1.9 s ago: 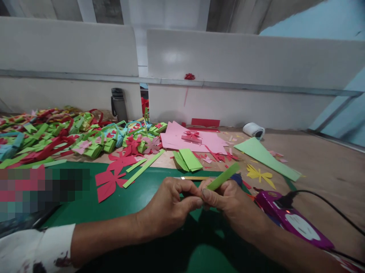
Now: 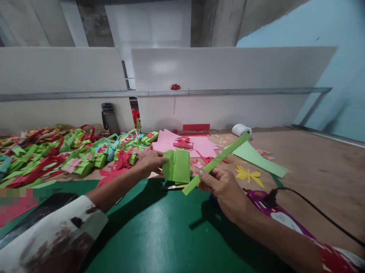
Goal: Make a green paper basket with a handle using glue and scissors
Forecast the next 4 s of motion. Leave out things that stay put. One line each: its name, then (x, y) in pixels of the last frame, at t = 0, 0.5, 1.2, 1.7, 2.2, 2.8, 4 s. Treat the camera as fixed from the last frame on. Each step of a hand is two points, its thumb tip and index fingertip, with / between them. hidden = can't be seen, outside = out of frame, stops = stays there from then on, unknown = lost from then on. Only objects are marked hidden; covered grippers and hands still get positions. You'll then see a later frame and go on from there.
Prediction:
long green paper strip: (217, 162) (207, 167) (235, 166) (249, 189) (241, 157) (261, 139) (157, 153)
folded green paper basket: (177, 166) (164, 194) (170, 193) (172, 194) (172, 197) (178, 225) (163, 215)
blue hot glue gun: (216, 184) (216, 184) (216, 184) (216, 184) (216, 184) (216, 184) (221, 194)
left hand: (172, 159)/(171, 161) (159, 180)/(155, 180) (152, 183)/(156, 179) (168, 195)/(171, 191) (169, 194)/(165, 201) (184, 209)/(180, 188) (165, 178)/(162, 181)
right hand: (197, 170)/(197, 178) (188, 185)/(183, 179) (190, 187)/(200, 201) (188, 195)/(187, 200) (193, 191)/(191, 193) (202, 170)/(208, 184) (226, 199)/(221, 183)

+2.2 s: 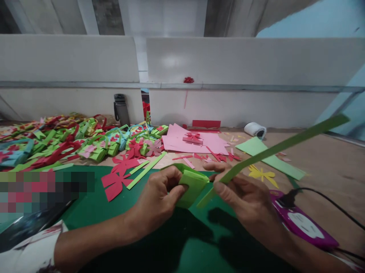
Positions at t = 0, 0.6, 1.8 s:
long green paper strip: (271, 151) (299, 132) (175, 144)
folded green paper basket: (191, 187) (199, 214) (181, 203)
left hand: (186, 185)/(182, 190) (202, 200)/(196, 180) (183, 168)/(179, 171)
right hand: (213, 183)/(209, 185) (224, 162)/(229, 177) (239, 196)/(234, 179)

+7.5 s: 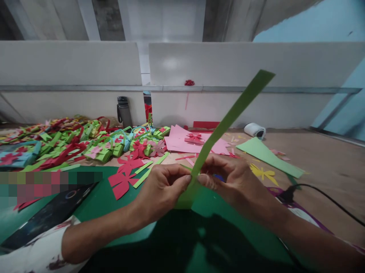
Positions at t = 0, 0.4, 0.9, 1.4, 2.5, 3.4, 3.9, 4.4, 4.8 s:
long green paper strip: (224, 126) (264, 119) (232, 129) (215, 138) (211, 147) (261, 117) (249, 120) (245, 123) (246, 125)
folded green paper basket: (186, 194) (188, 190) (187, 191) (186, 185) (188, 188) (194, 193) (195, 194) stops
left hand: (193, 178)/(198, 186) (188, 188)/(192, 180) (188, 190)/(187, 187) (192, 198)/(194, 169) (196, 198)/(205, 178) (194, 200)/(199, 176) (197, 202)/(199, 176) (197, 200)/(197, 170) (198, 191)/(192, 187)
right hand: (194, 176)/(191, 173) (210, 162)/(202, 156) (207, 183)/(194, 184) (208, 192)/(206, 201) (201, 189)/(195, 191) (210, 158)/(212, 163) (206, 161)/(207, 168) (205, 165)/(205, 171) (204, 165)/(205, 171)

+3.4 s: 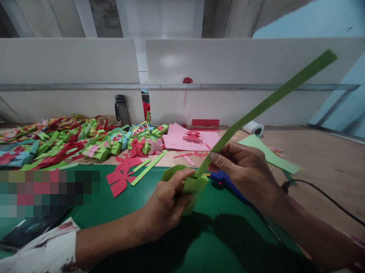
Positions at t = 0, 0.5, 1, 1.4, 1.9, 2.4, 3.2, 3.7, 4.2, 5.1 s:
long green paper strip: (255, 112) (244, 116) (240, 119) (241, 121) (242, 120) (258, 123) (249, 119) (248, 119) (245, 120) (255, 152)
folded green paper basket: (190, 189) (191, 190) (192, 191) (193, 191) (190, 193) (191, 194) (190, 194) (189, 195) (189, 196) (187, 198)
left hand: (190, 197)/(195, 172) (193, 198)/(196, 172) (193, 196)/(194, 167) (194, 187)/(189, 184) (199, 182)/(201, 182) (198, 182)/(201, 184) (196, 180)/(199, 189) (197, 181)/(195, 185) (197, 179)/(194, 184) (196, 175)/(193, 184)
right hand: (205, 154)/(208, 160) (202, 157)/(203, 164) (201, 161)/(201, 167) (200, 161)/(201, 167) (200, 161)/(202, 167) (202, 160)/(206, 171) (197, 170)/(198, 179) (197, 169)/(200, 179) (196, 170)/(194, 178) (197, 171)/(191, 169)

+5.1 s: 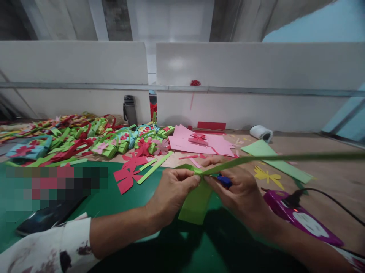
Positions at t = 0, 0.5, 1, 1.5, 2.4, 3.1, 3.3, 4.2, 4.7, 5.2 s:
long green paper strip: (268, 158) (217, 222) (196, 219) (195, 222) (191, 226) (200, 226) (197, 227) (201, 231) (206, 230) (209, 229)
folded green paper basket: (196, 199) (192, 198) (191, 196) (199, 190) (200, 190) (200, 189) (198, 188) (200, 190) stops
left hand: (204, 178)/(202, 186) (204, 176)/(198, 185) (203, 167)/(195, 176) (206, 171)/(205, 179) (203, 172)/(199, 183) (205, 178)/(200, 183) (204, 178)/(200, 182) (196, 181)/(201, 188) (196, 181)/(203, 188) (198, 179)/(203, 188)
right hand: (206, 174)/(200, 171) (209, 178)/(198, 176) (212, 181)/(195, 170) (204, 169)/(204, 170) (201, 174)/(204, 163) (208, 175)/(207, 177) (207, 177)/(207, 180) (207, 182)/(206, 191) stops

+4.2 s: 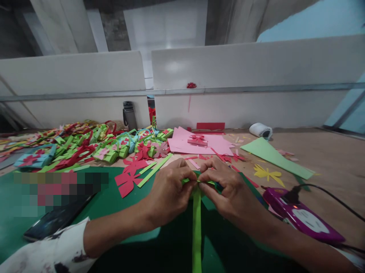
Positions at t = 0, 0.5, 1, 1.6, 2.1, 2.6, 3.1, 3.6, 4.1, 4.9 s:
long green paper strip: (197, 229) (201, 228) (204, 227) (200, 227) (202, 228) (202, 227) (202, 229) (202, 228) (202, 221) (203, 224)
folded green paper basket: (195, 190) (195, 192) (195, 191) (195, 192) (195, 193) (195, 191) (195, 192) (195, 191) (198, 187) (202, 200)
left hand: (191, 182)/(196, 187) (191, 181)/(198, 188) (193, 179)/(198, 188) (189, 183)/(197, 189) (191, 184)/(198, 190) (189, 182)/(197, 188) (191, 181)/(198, 188) (191, 181)/(197, 187) (187, 168)/(191, 173) (206, 187)/(198, 195)
right hand: (202, 182)/(200, 190) (205, 182)/(202, 190) (203, 182)/(203, 189) (204, 182)/(202, 190) (202, 182)/(205, 191) (203, 180)/(204, 190) (202, 182)/(204, 191) (205, 181)/(203, 189) (209, 168)/(213, 177) (203, 169)/(205, 176)

